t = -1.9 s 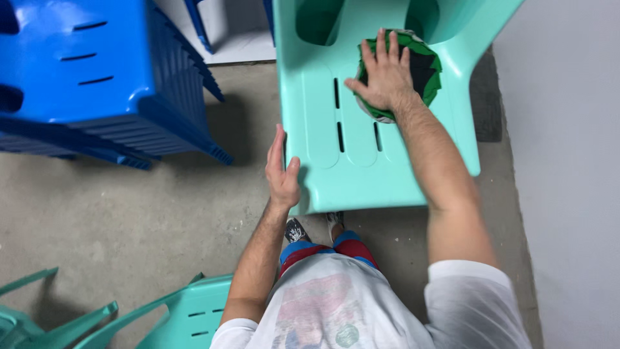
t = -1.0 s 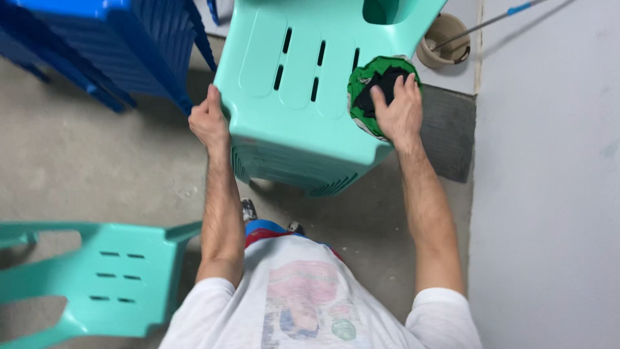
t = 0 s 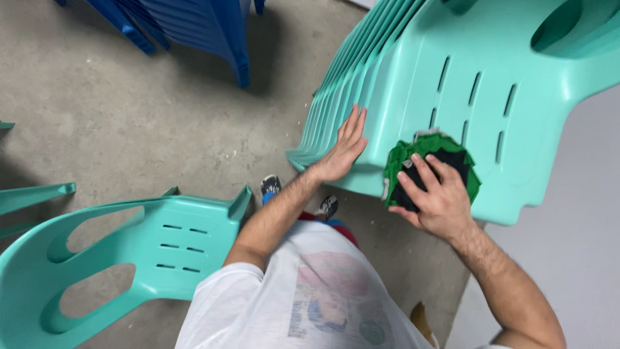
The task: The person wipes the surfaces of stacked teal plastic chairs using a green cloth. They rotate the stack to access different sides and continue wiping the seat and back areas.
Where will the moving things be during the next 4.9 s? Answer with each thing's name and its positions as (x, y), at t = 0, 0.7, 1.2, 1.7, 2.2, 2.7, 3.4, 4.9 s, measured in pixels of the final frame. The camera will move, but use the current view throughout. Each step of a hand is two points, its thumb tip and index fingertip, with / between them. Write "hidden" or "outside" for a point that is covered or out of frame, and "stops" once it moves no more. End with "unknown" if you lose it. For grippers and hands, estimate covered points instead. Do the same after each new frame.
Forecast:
green and black cloth: (431, 174) (347, 171) (326, 154) (360, 149) (341, 152) (415, 156) (525, 190) (377, 175)
left hand: (363, 135)/(363, 108) (365, 195)/(348, 163) (336, 156)/(330, 150) (370, 153)/(366, 145) (349, 146)/(346, 142) (458, 184)/(458, 170) (434, 146)/(441, 122) (449, 148)/(458, 119)
right hand: (396, 208)/(403, 174) (366, 224)/(360, 211) (383, 153)/(391, 127) (376, 155)/(383, 126) (416, 156)/(414, 124) (527, 184)/(519, 161) (524, 193)/(531, 174) (380, 176)/(379, 168)

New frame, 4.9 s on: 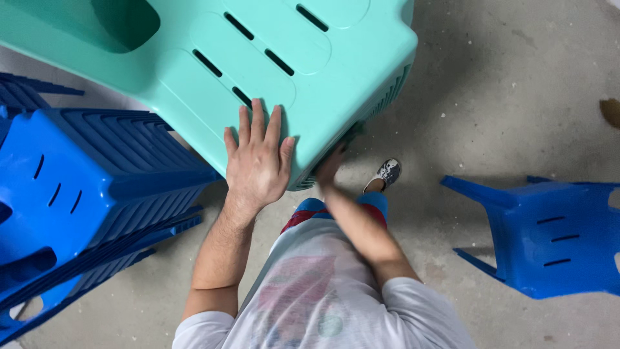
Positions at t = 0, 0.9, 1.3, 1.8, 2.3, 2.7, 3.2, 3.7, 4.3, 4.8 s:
green and black cloth: (349, 138) (412, 52) (387, 78) (407, 94) (363, 12) outside (282, 41) (251, 91) outside outside
left hand: (291, 138)/(275, 107) (410, 69)/(381, 30) (403, 65)/(371, 31) (395, 70)/(355, 35) (370, 66)/(316, 58) (363, 56)/(309, 65) (337, 99)/(304, 82) (173, 121)/(132, 120) (192, 115)/(143, 117) (188, 116)/(140, 124)
right hand: (348, 140)/(346, 127) (412, 83)/(409, 63) (394, 96)/(389, 83) (430, 74)/(409, 76) (368, 32)/(340, 26) (327, 16)/(292, 2) (281, 80)/(247, 56) (270, 131)/(222, 116) outside outside

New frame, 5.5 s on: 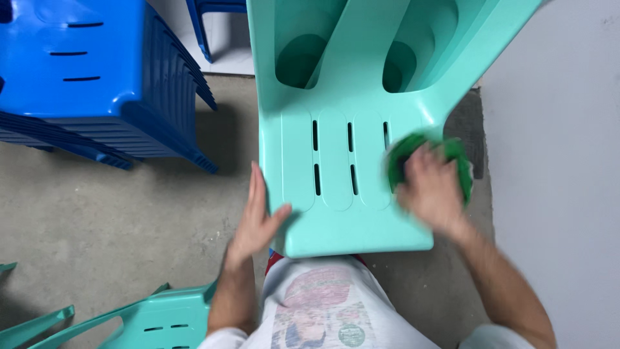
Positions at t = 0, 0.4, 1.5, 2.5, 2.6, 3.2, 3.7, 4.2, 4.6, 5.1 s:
green and black cloth: (429, 172) (399, 109) (311, 109) (361, 199) (369, 195) (281, 212) (276, 207) (290, 208) (298, 211) (298, 224)
left hand: (288, 202)/(253, 161) (277, 207)/(255, 176) (268, 210)/(256, 185) (292, 262)/(282, 252) (300, 265)/(293, 255) (334, 204)/(289, 214) (298, 196)/(256, 212) (307, 202)/(278, 204) (309, 208)/(285, 210) (327, 225)/(294, 215)
right hand: (401, 190)/(419, 151) (365, 118)/(389, 86) (292, 133)/(292, 93) (372, 218)/(350, 203) (386, 210)/(362, 205) (305, 241)/(295, 254) (217, 243)/(204, 234) (218, 233)/(213, 226) (216, 223)/(217, 216) (209, 222)/(201, 221)

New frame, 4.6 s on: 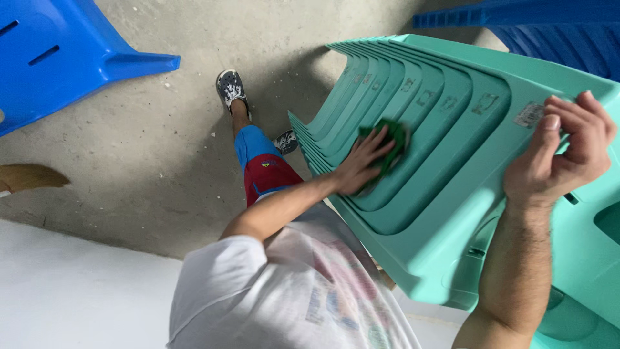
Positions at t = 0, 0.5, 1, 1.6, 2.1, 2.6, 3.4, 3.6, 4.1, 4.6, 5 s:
green and black cloth: (380, 153) (466, 207) (436, 287) (474, 204) (514, 198) (509, 256) outside outside (445, 321) (441, 303) (480, 239)
left hand: (378, 168)/(388, 138) (446, 238)/(481, 208) outside/(435, 330) (377, 266)/(386, 244) (427, 262)/(421, 244) (588, 288)/(547, 266) (582, 223)/outside (568, 220)/outside (564, 212)/outside (545, 174)/(568, 164) (549, 173)/(579, 161)
right hand: (551, 117)/(544, 115) outside/(616, 123) (399, 290)/(428, 252) (443, 213)/(486, 192) (467, 198)/(519, 182) (481, 247)/(520, 237) outside outside (461, 329)/(440, 343) (455, 272)/(462, 300) (484, 203)/(502, 224)

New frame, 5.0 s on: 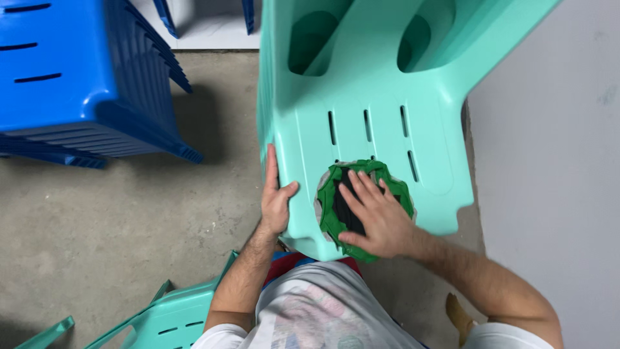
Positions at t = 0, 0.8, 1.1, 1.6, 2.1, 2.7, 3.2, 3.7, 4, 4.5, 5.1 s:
green and black cloth: (363, 207) (321, 111) (348, 200) (433, 180) (438, 128) (292, 156) (280, 207) (302, 180) (289, 143) (285, 141) (279, 179)
left hand: (296, 185)/(270, 145) (280, 178)/(280, 149) (263, 178)/(266, 149) (281, 168)/(251, 150) (247, 179)/(235, 159) (216, 214)/(170, 210) (298, 233)/(286, 199) (312, 189)/(301, 153) (309, 143)/(278, 121) (290, 136)/(280, 138) (301, 196)/(276, 164)
right hand: (340, 227)/(344, 177) (289, 113)/(309, 75) (345, 234)/(336, 197) (433, 210)/(421, 183) (435, 149)/(450, 111) (269, 169)/(277, 160) (310, 147)/(305, 118) (294, 147)/(299, 109) (301, 143)/(305, 104) (307, 138)/(308, 100) (331, 113)/(319, 92)

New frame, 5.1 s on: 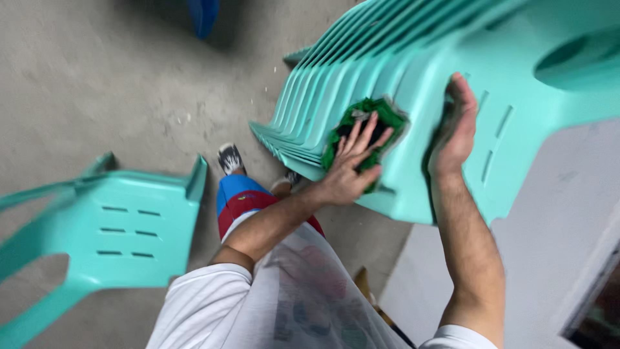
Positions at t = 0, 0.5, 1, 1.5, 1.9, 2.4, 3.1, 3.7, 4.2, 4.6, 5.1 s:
green and black cloth: (364, 141) (420, 196) (505, 100) (450, 120) (533, 152) (519, 188) (499, 202) (422, 184) (424, 171) (386, 186) (425, 219)
left hand: (375, 167)/(375, 125) (398, 261)/(441, 212) (358, 198)/(371, 144) (388, 204)/(398, 148) (453, 259)/(461, 227) (510, 255)/(520, 234) (484, 237)/(489, 190) (481, 253)/(487, 205) (476, 246)/(479, 201) (488, 219)/(493, 178) (441, 222)/(457, 180)
right hand: (468, 112)/(457, 83) (431, 205)/(447, 172) (511, 67)/(541, 70) (412, 124)/(445, 84) (501, 134)/(525, 111) (500, 199)/(515, 185) (497, 216)/(500, 187) (428, 187)/(422, 165) (422, 190)/(423, 167) (390, 191)/(377, 177) (415, 201)/(413, 181)

